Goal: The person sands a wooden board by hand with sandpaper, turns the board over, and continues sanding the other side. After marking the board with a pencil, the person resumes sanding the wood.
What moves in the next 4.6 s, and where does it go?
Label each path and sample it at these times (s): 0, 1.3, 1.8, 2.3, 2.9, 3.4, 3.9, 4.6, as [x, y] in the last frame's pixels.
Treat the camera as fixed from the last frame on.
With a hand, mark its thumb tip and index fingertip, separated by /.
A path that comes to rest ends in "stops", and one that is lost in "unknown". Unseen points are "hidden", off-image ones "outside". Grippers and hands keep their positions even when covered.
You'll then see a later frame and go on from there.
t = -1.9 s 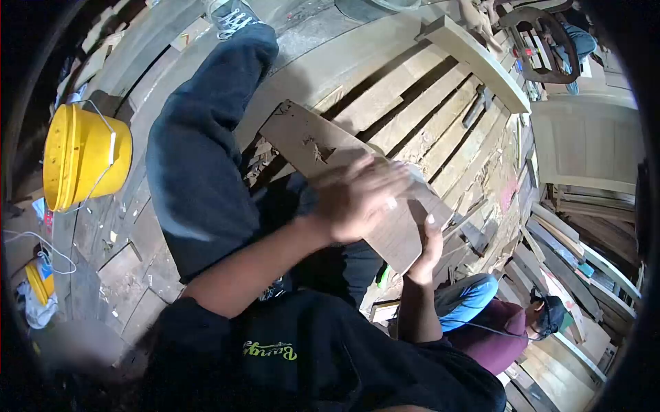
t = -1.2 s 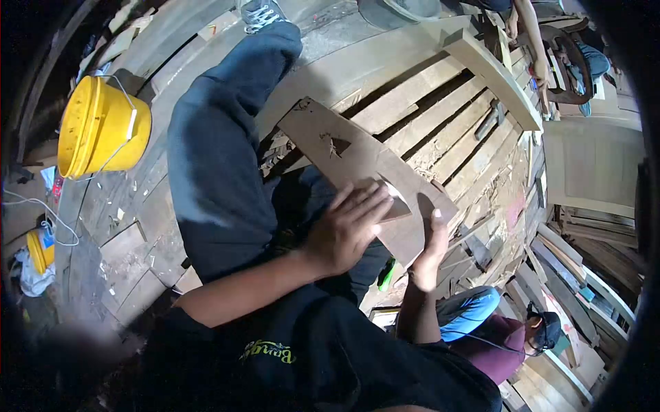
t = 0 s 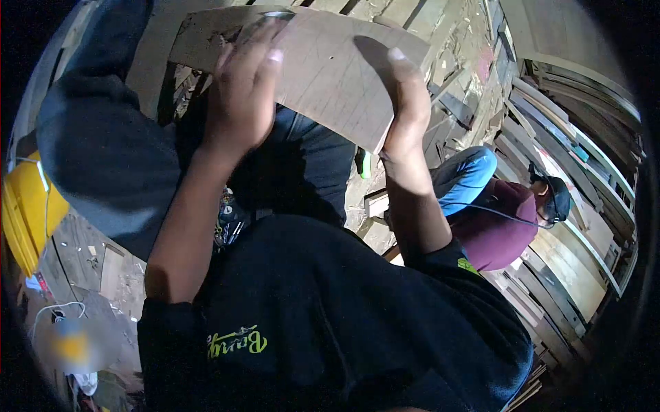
brown wooden board: [309, 67] [292, 55] [290, 49] [289, 51] [282, 47] stops
folded sandpaper: [266, 25] [274, 79] [352, 88] [344, 45] [307, 39] [333, 38] [357, 64] [377, 89]
left hand: [278, 50]/[291, 21] [277, 118]/[276, 80] [338, 132]/[347, 82] [336, 82]/[341, 44] [327, 65]/[325, 31] [336, 74]/[340, 36] [348, 112]/[353, 70] [362, 140]/[379, 93]
right hand: [399, 53]/[367, 36] [414, 56]/[397, 22] [446, 62]/[400, 27] [441, 62]/[399, 31] [446, 65]/[400, 30] [446, 58]/[398, 24] [443, 59]/[396, 23] [448, 61]/[399, 26]

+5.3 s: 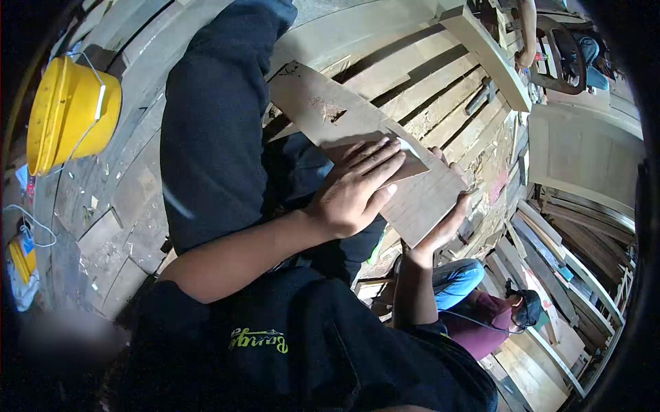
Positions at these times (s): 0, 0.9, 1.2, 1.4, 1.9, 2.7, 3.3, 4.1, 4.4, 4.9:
folded sandpaper: [400, 160] [400, 162] [399, 162] [399, 159] [436, 165] [420, 146] [395, 123] [369, 99] [380, 106] [402, 128]
left hand: [390, 186]/[399, 153] [390, 187]/[398, 155] [390, 189]/[400, 156] [390, 187]/[401, 156] [420, 184]/[437, 158] [412, 166]/[425, 145] [393, 142]/[402, 126] [380, 111]/[386, 99] [382, 118]/[386, 101] [400, 147]/[405, 126]

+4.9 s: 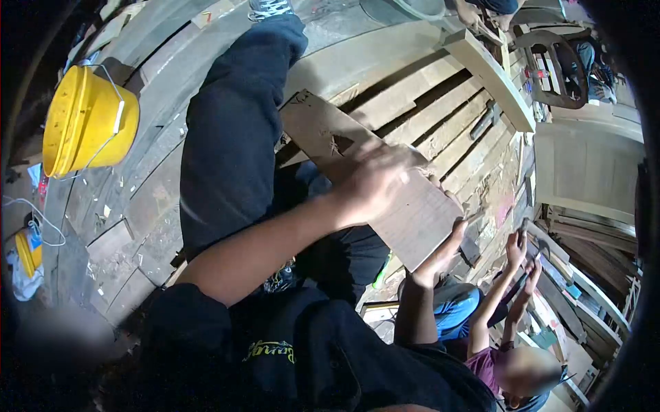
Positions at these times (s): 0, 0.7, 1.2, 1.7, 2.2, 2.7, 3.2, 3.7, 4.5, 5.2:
folded sandpaper: [404, 158] [387, 138] [409, 156] [414, 163] [384, 138] [423, 174] [398, 147] [403, 151] [424, 176] [417, 165]
left hand: [402, 175]/[408, 156] [394, 160]/[399, 144] [404, 175]/[412, 156] [407, 179]/[414, 158] [391, 150]/[397, 132] [412, 191]/[423, 170] [401, 162]/[405, 148] [402, 164]/[405, 150] [414, 191]/[427, 178] [406, 186]/[418, 165]

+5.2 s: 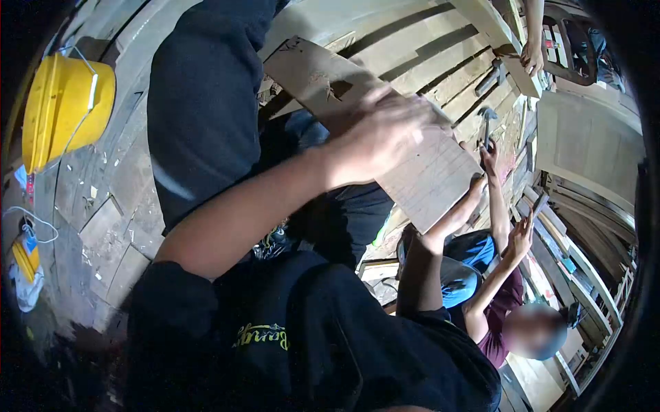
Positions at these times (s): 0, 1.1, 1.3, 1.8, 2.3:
folded sandpaper: [428, 113] [391, 127] [399, 133] [412, 154] [430, 175]
left hand: [416, 136]/[429, 113] [384, 157]/[394, 132] [384, 159]/[400, 135] [396, 187]/[412, 153] [407, 198]/[426, 172]

